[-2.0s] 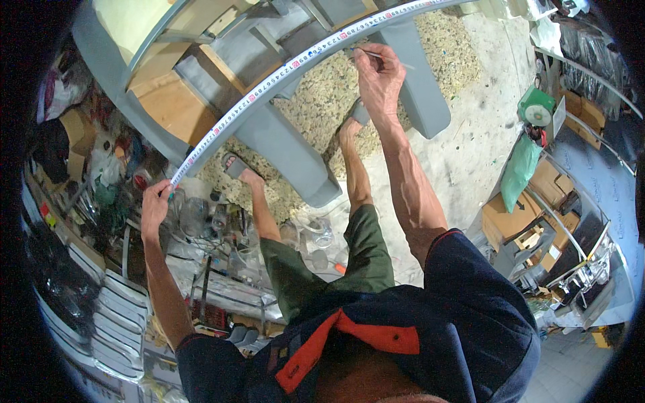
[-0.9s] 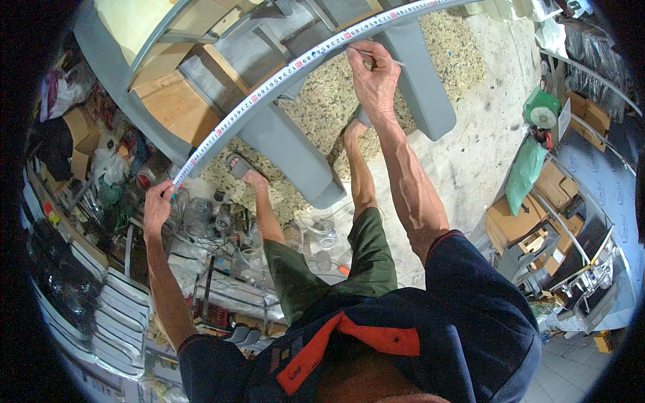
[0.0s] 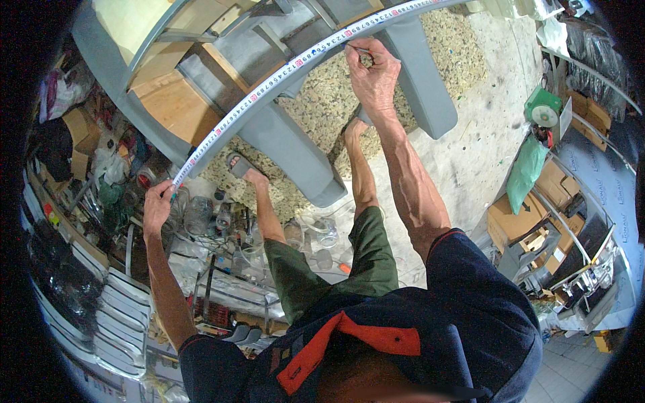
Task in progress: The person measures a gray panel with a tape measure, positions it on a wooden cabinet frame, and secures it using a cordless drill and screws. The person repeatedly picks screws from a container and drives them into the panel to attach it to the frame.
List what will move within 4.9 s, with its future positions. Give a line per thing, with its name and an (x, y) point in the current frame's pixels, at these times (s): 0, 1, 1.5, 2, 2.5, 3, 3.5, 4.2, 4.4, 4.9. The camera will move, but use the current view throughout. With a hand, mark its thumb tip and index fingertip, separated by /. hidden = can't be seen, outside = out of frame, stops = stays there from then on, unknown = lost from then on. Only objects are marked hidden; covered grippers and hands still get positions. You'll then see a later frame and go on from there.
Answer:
black and teal tape measure: (169, 191) (268, 261) (440, 233) (552, 207) (596, 90) (550, 11) outside hidden hidden hidden
thin marking pen: (372, 54) (486, 121) (527, 152) hidden hidden hidden hidden hidden hidden hidden
left hand: (171, 187)/(172, 183) (251, 235)/(251, 226) (451, 240)/(436, 226) (553, 217)/(538, 199) (602, 107)/(590, 84) outside outside (563, 93)/(557, 86) (561, 159)/(557, 154) (544, 254)/(544, 255)
right hand: (351, 51)/(354, 45) (496, 113)/(484, 106) (524, 153)/(511, 156) (588, 180)/(583, 176) (610, 95)/(604, 93) (601, 70)/(594, 73) (592, 145)/(585, 144) (549, 217)/(547, 214) (535, 237)/(534, 234) (520, 243)/(516, 240)

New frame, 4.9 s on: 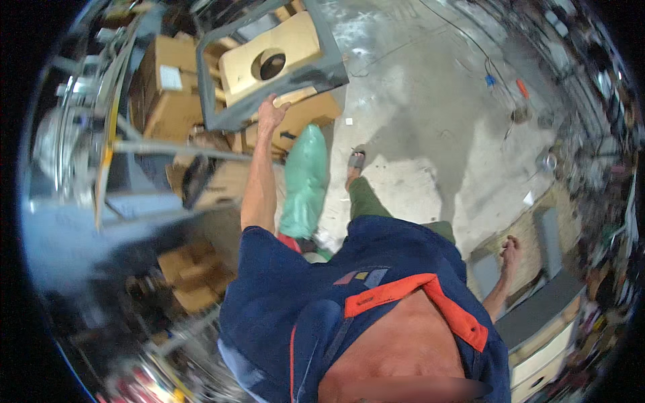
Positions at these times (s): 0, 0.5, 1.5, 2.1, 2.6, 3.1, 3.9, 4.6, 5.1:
gray upholstered box panel with round hole: (270, 60) (268, 59) (420, 80) (522, 285) (546, 273) (550, 266) (545, 269) (550, 276) (523, 258)
left hand: (289, 105)/(273, 96) (282, 93)/(276, 87) outside (572, 281)/(572, 265) (567, 297)/(570, 284) (565, 290)/(566, 280) (595, 222)/(589, 221) (595, 252)/(590, 251) (571, 262)/(569, 254)
right hand: (508, 239)/(506, 237) (442, 246)/(440, 248) (489, 214)/(483, 209) (468, 359)/(498, 361) (492, 306)/(502, 327) (513, 280)/(517, 302) (520, 310)/(506, 320) (520, 339)/(514, 334) (506, 323)/(500, 321)

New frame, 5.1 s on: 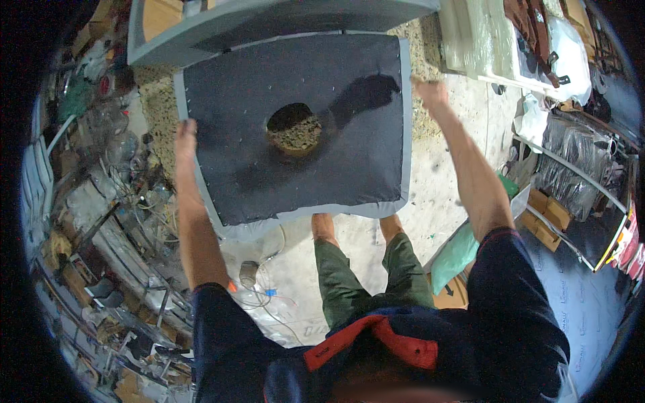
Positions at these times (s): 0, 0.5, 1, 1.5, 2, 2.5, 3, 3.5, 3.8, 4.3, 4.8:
black and teal tape measure: hidden hidden (520, 45) (471, 100) (421, 169) (186, 130) (160, 97) (159, 93) (161, 94) (158, 89) (156, 98)
thin marking pen: hidden hidden hidden hidden (445, 161) (447, 52) (434, 48) hidden hidden hidden (351, 34)
left hand: (188, 121)/(187, 126) (266, 205)/(257, 202) (444, 151)/(434, 144) (486, 110)/(473, 82) (443, 183)/(429, 158) (178, 155)/(180, 152) (165, 102)/(160, 105) (172, 86)/(169, 87) (174, 88)/(173, 87) (173, 89)/(171, 88) (166, 92)/(164, 92)
right hand: (409, 81)/(414, 90) (519, 119)/(518, 118) (519, 49)/(524, 47) (469, 102)/(468, 109) (440, 174)/(441, 164) (426, 58)/(424, 57) (416, 51)/(414, 49) (418, 49)/(419, 49) (420, 49)/(422, 51) (422, 30)/(411, 42) (343, 37)/(342, 33)

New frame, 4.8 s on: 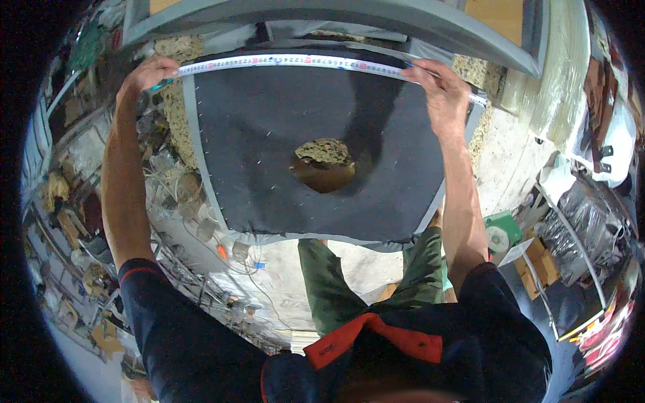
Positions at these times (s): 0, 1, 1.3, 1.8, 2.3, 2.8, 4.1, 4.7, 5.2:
black and teal tape measure: (162, 80) (163, 80) (163, 82) (164, 80) (163, 82) (288, 189) (592, 116) hidden hidden
thin marking pen: (427, 71) (377, 50) (375, 50) (376, 51) (376, 54) hidden hidden hidden hidden
left hand: (174, 74)/(174, 70) (176, 72)/(176, 68) (176, 73)/(176, 69) (176, 73)/(176, 69) (175, 74)/(175, 71) (280, 196)/(285, 172) (581, 129)/(578, 115) (514, 147)/(504, 138) (521, 254)/(518, 246)
right hand: (417, 71)/(416, 63) (353, 53)/(355, 47) (352, 55)/(353, 49) (353, 55)/(354, 49) (362, 54)/(363, 48) (416, 165)/(418, 153) (576, 136)/(584, 131) (580, 133)/(587, 126) (546, 244)/(540, 233)

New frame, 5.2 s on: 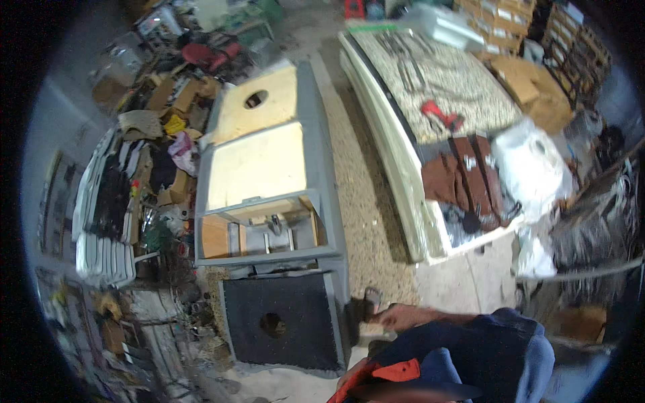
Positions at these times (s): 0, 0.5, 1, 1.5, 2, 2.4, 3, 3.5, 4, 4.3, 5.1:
left hand: (364, 341)/(366, 338) (383, 315)/(385, 312) (357, 262)/(356, 263) (324, 186)/(324, 184) (254, 126)/(252, 127) (363, 226)/(366, 231) (413, 206)/(415, 204) (416, 244)/(416, 243) (374, 273)/(377, 273) (345, 266)/(348, 267) (370, 247)/(373, 249)
right hand: (389, 328)/(384, 324) (399, 325)/(389, 330) (431, 230)/(417, 232) (426, 187)/(419, 184) (366, 111)/(360, 110) (344, 111)/(338, 115) (349, 112)/(344, 119) (362, 139)/(361, 142) (383, 151)/(383, 152) (422, 172)/(425, 173) (388, 138)/(389, 141)

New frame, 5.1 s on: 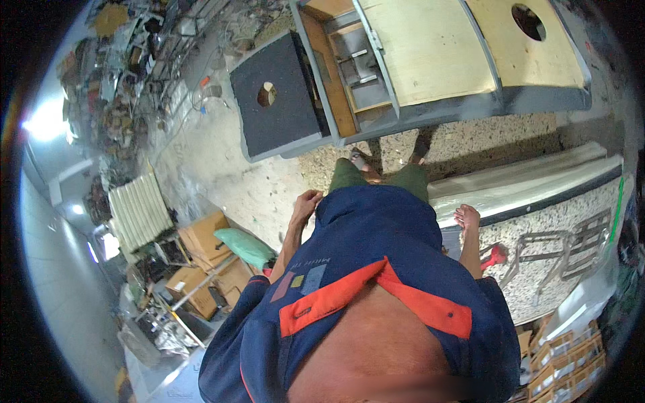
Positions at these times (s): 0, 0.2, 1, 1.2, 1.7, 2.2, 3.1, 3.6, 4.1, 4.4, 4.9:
left hand: (320, 194)/(322, 195) (318, 217)/(321, 217) (274, 224)/(278, 223) (282, 221)/(285, 219) (285, 219)/(288, 217) (277, 216)/(280, 215) (206, 203)/(210, 202) (187, 155)/(192, 155) (191, 133)/(195, 134) (186, 114)/(189, 115) (182, 109)/(186, 109)
right hand: (462, 205)/(461, 204) (461, 180)/(460, 180) (347, 178)/(348, 175) (357, 176)/(358, 174) (351, 174)/(353, 173) (352, 167)/(350, 169) (244, 160)/(243, 161) (246, 155)/(247, 157) (226, 120)/(228, 121) (220, 136)/(220, 135) (214, 125)/(218, 125)

